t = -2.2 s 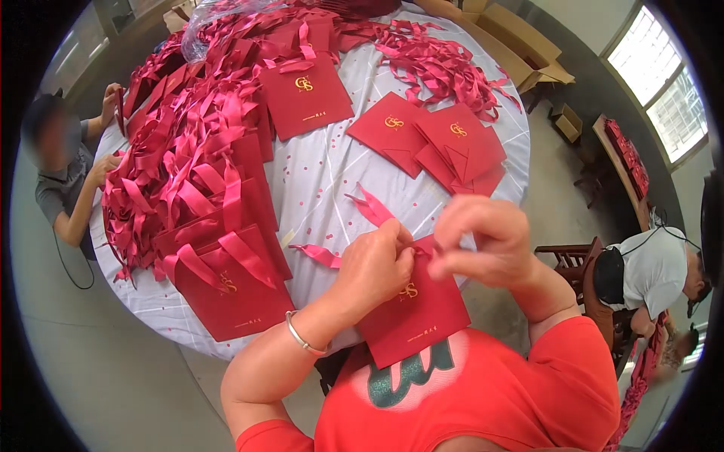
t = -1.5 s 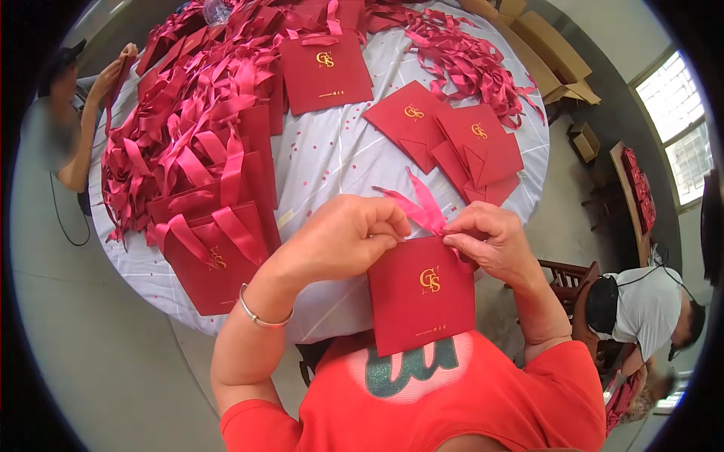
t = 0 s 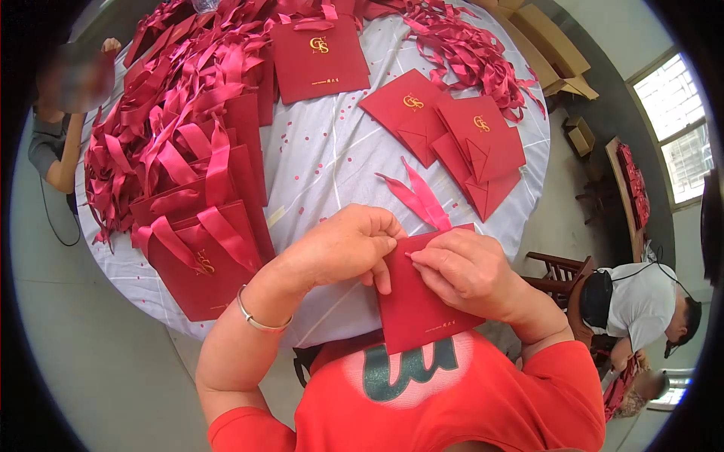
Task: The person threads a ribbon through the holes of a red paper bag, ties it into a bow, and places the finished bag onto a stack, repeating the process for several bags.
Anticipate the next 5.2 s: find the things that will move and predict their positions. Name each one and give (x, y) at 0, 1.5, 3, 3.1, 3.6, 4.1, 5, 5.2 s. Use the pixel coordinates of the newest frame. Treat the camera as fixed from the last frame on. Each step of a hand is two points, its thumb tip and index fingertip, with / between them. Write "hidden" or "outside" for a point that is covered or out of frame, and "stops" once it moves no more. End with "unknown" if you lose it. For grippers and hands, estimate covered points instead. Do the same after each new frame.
red paper bag with gold logo: (428, 294) (438, 301) (418, 292) (425, 291) (451, 271) (427, 292) outside (325, 56)
pink satin ribbon: (423, 203) (452, 257) (412, 213) (417, 213) (453, 200) (415, 223) outside outside
left hand: (392, 240)/(402, 247) (405, 270)/(401, 254) (375, 241)/(338, 256) (384, 234)/(339, 255) (407, 211)/(399, 215) (398, 208)/(391, 186) (336, 154)/(297, 125) (367, 173)/(334, 136)
right hand: (426, 264)/(422, 256) (416, 253)/(397, 250) (451, 255)/(456, 236) (461, 251)/(461, 235) (495, 235)/(485, 226) (470, 253)/(459, 247) outside (363, 27)/(358, 27)

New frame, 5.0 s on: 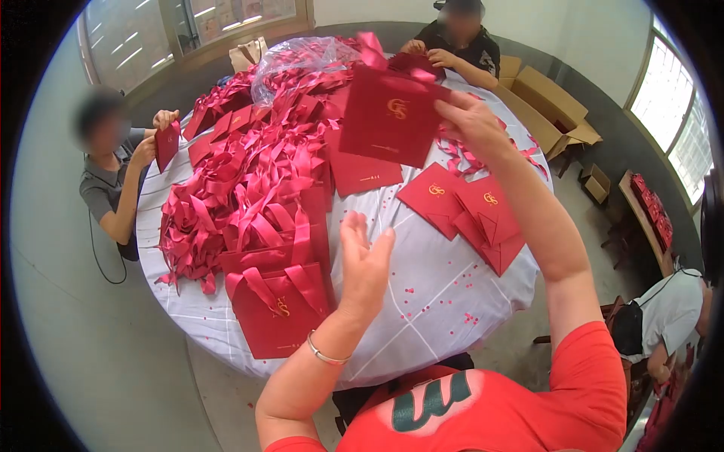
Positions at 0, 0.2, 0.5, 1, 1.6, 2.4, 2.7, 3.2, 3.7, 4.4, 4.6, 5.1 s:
red paper bag with gold logo: (391, 116) (370, 159) (364, 156) (362, 164) stops
pink satin ribbon: (390, 59) (362, 112) (355, 110) (350, 126) stops
red paper bag with gold logo: (432, 199) (432, 199) (432, 199) (431, 201) (423, 155) (433, 315) (430, 320) (429, 333) stops
pink satin ribbon: hidden hidden hidden hidden hidden hidden hidden (436, 180) (435, 232) (467, 227) (467, 230) (470, 239)
left hand: (387, 230)/(357, 211) (407, 242)/(382, 219) (412, 243)/(390, 222) (412, 245)/(391, 222) (403, 243)/(388, 214) (425, 275)/(432, 252) (422, 287)/(424, 267) (438, 296)/(422, 287) (435, 303)/(422, 292) (433, 290)/(439, 298) (433, 290)/(441, 298) (430, 290)/(442, 291)
right hand: (436, 103)/(432, 104) (394, 134)/(391, 133) (383, 128)/(378, 124) (425, 186)/(419, 170) (447, 140)/(453, 139) (426, 267)/(421, 245) (444, 183)/(448, 173) (448, 190)/(446, 184) (427, 222)/(431, 215) (463, 275)/(460, 273) (465, 289)/(466, 280) (458, 298)/(462, 292)

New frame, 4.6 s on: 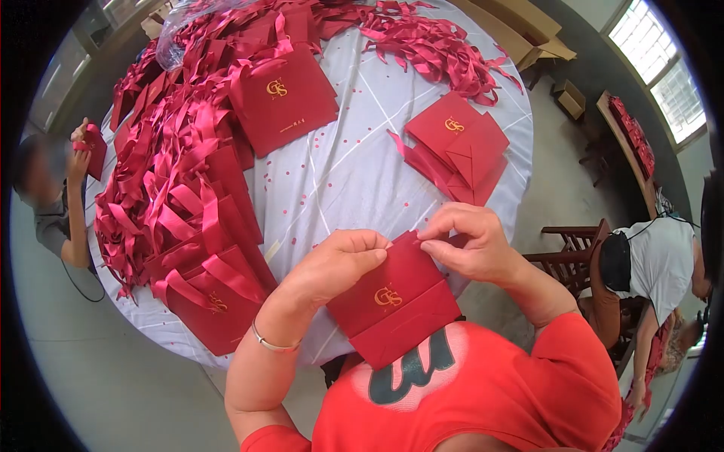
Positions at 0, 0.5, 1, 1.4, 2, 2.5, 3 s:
red paper bag with gold logo: (394, 301) (394, 301) (394, 304) (395, 305) (393, 310) (393, 316) (394, 318)
pink satin ribbon: (421, 167) (427, 180) (434, 191) (431, 195) (426, 200) stops
left hand: (384, 251)/(397, 259) (381, 251)/(399, 248) (379, 268)/(406, 256) (382, 269)/(406, 254) (376, 270)/(404, 255) stops
right hand: (427, 247)/(427, 237) (418, 261)/(421, 256) (420, 281)/(418, 277) (428, 272)/(431, 269) (422, 274)/(422, 269) (417, 278)/(415, 272) (404, 271)/(405, 265)

